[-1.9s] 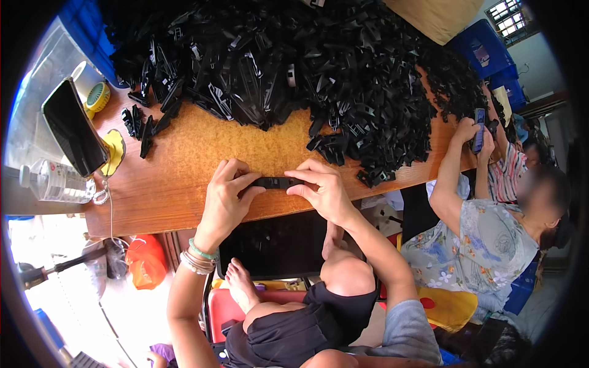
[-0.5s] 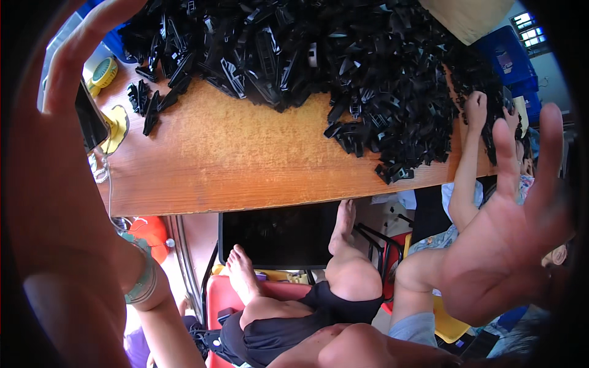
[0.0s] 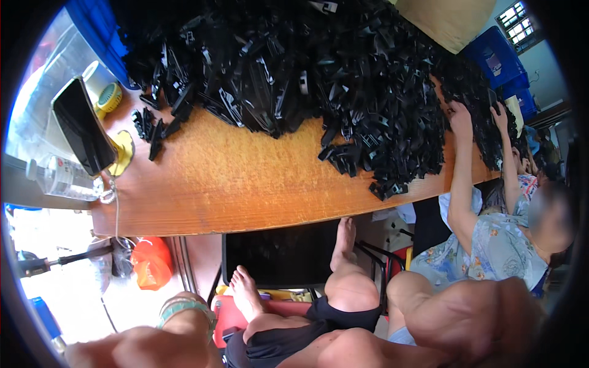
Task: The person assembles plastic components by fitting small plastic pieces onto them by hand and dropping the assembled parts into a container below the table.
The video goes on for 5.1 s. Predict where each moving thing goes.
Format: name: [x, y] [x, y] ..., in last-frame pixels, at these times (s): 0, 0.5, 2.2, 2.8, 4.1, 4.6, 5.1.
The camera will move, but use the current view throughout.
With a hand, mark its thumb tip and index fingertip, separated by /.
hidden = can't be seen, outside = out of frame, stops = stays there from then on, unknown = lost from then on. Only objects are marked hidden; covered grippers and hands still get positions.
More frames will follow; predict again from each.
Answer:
pile of black plastic parts: [253, 64] [253, 64] [243, 63] [244, 84] [234, 103] [237, 122] [238, 130]
left hand: outside/[506, 122] [110, 304]/[156, 54] [316, 188]/[340, 162] [317, 189]/[345, 169] [341, 212]/[368, 197] [338, 209]/[368, 194] [330, 217]/[351, 196]

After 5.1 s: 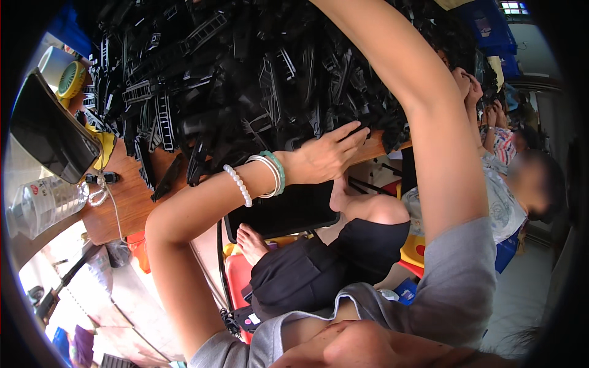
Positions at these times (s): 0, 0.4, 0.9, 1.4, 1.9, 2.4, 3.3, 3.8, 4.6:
pile of black plastic parts: [235, 83] [249, 64] [234, 70] [224, 85] [217, 92] stops
long black plastic part: hidden hidden hidden hidden hidden [241, 164] [291, 190] [312, 168] hidden
small black plastic clip: hidden hidden hidden hidden [337, 154] [291, 167] [334, 164] [337, 164] hidden
left hand: [338, 164]/[357, 143] [337, 176]/[357, 166] [329, 185]/[342, 174] [308, 176]/[335, 163] [273, 169]/[271, 146] [255, 169]/[237, 151] [287, 196]/[289, 184] [301, 175]/[309, 161] [317, 156]/[324, 140]

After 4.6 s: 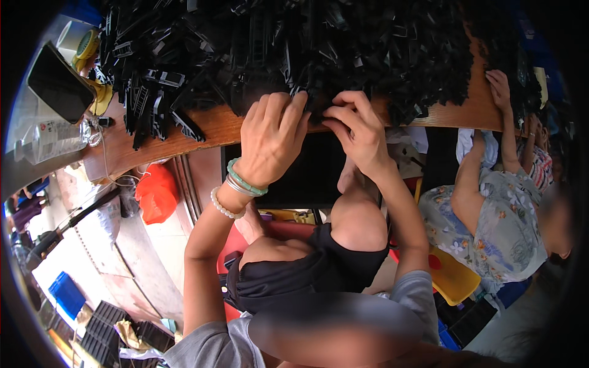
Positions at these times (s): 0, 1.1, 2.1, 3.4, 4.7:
long black plastic part: [294, 92] [328, 116] hidden hidden hidden
small black plastic clip: [322, 112] [351, 133] hidden hidden hidden
long black plastic part: hidden hidden hidden [338, 110] [298, 148]
small black plastic clip: hidden hidden [371, 99] [382, 113] hidden
left hand: [301, 116]/[305, 95] [322, 132]/[325, 108] [301, 118]/[319, 93] [315, 117]/[336, 97] [271, 100]/[314, 88]
right hand: [329, 121]/[331, 111] [347, 142]/[354, 125] [352, 92]/[367, 93] [370, 113]/[382, 100] [307, 154]/[301, 130]

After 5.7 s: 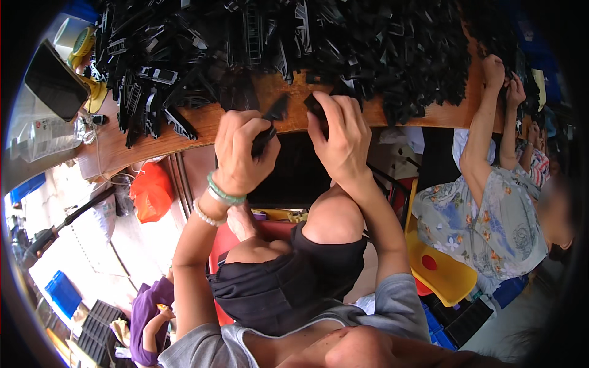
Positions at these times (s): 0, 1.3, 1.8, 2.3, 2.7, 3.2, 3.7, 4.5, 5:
long black plastic part: hidden [248, 90] [272, 93] [293, 104] [285, 99] hidden hidden hidden hidden
small black plastic clip: hidden [333, 87] [340, 101] [319, 117] [307, 104] hidden hidden hidden hidden
long black plastic part: hidden hidden hidden hidden hidden hidden hidden [297, 111] [286, 119]
small black plastic clip: hidden hidden hidden hidden hidden hidden [332, 114] [333, 111] [318, 121]
left hand: [272, 134]/[271, 116] [237, 113]/[242, 101] [271, 116]/[281, 100] [289, 114]/[285, 87] [271, 105]/[277, 91] [208, 134]/[203, 115] [263, 137]/[276, 113] [296, 122]/[296, 99] [262, 125]/[267, 110]
right hand: [310, 114]/[318, 94] [325, 89]/[326, 82] [352, 116]/[340, 97] [312, 125]/[318, 107] [304, 115]/[308, 99] [264, 138]/[242, 113] [339, 116]/[328, 97] [333, 121]/[336, 102] [323, 129]/[321, 110]

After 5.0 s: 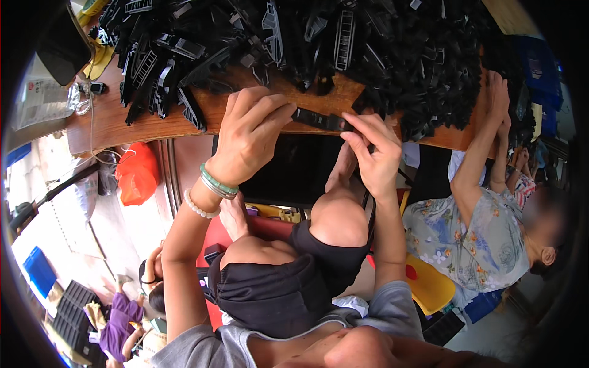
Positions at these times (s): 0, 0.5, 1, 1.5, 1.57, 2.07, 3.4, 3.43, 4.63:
small black plastic clip: [323, 86] [323, 86] [333, 106] [392, 103] [387, 99] [268, 119] [324, 131] [325, 130] hidden
long black plastic part: hidden hidden hidden [269, 56] [268, 66] [235, 136] [298, 114] [300, 114] hidden
left hand: [281, 119]/[292, 104] [279, 127]/[292, 112] [260, 104]/[273, 78] [256, 79]/[271, 65] [253, 86]/[268, 75] [219, 166]/[231, 151] [283, 122]/[283, 100] [283, 122]/[284, 100] [281, 116]/[296, 103]
right hand: [342, 133]/[344, 114] [323, 142]/[325, 126] [331, 117]/[341, 103] [399, 117]/[388, 77] [395, 111]/[380, 74] [331, 104]/[328, 88] [322, 138]/[329, 120] [322, 139]/[329, 119] [350, 98]/[350, 91]

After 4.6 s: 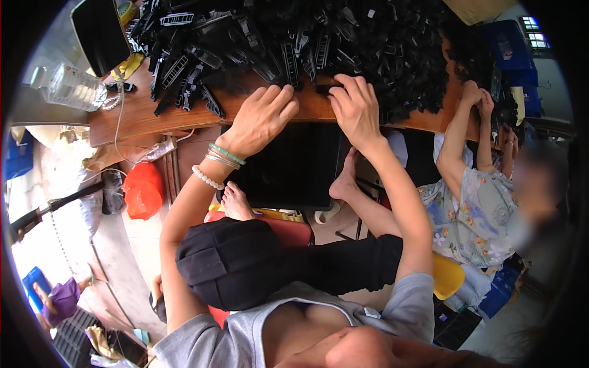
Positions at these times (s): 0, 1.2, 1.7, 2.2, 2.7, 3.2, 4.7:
small black plastic clip: [327, 89] [330, 108] [319, 112] hidden hidden hidden hidden
long black plastic part: hidden hidden hidden [293, 81] [294, 112] [295, 114] hidden
small black plastic clip: hidden hidden hidden [317, 86] [325, 98] [319, 116] hidden
left hand: [281, 113]/[292, 100] [275, 116]/[276, 101] [279, 119]/[284, 105] [286, 98]/[300, 80] [282, 117]/[285, 103] [281, 118]/[286, 104] [287, 109]/[296, 90]
right hand: [334, 95]/[333, 89] [326, 119]/[331, 102] [312, 124]/[311, 107] [313, 97]/[311, 85] [320, 104]/[327, 86] [320, 122]/[318, 106] [343, 102]/[335, 86]

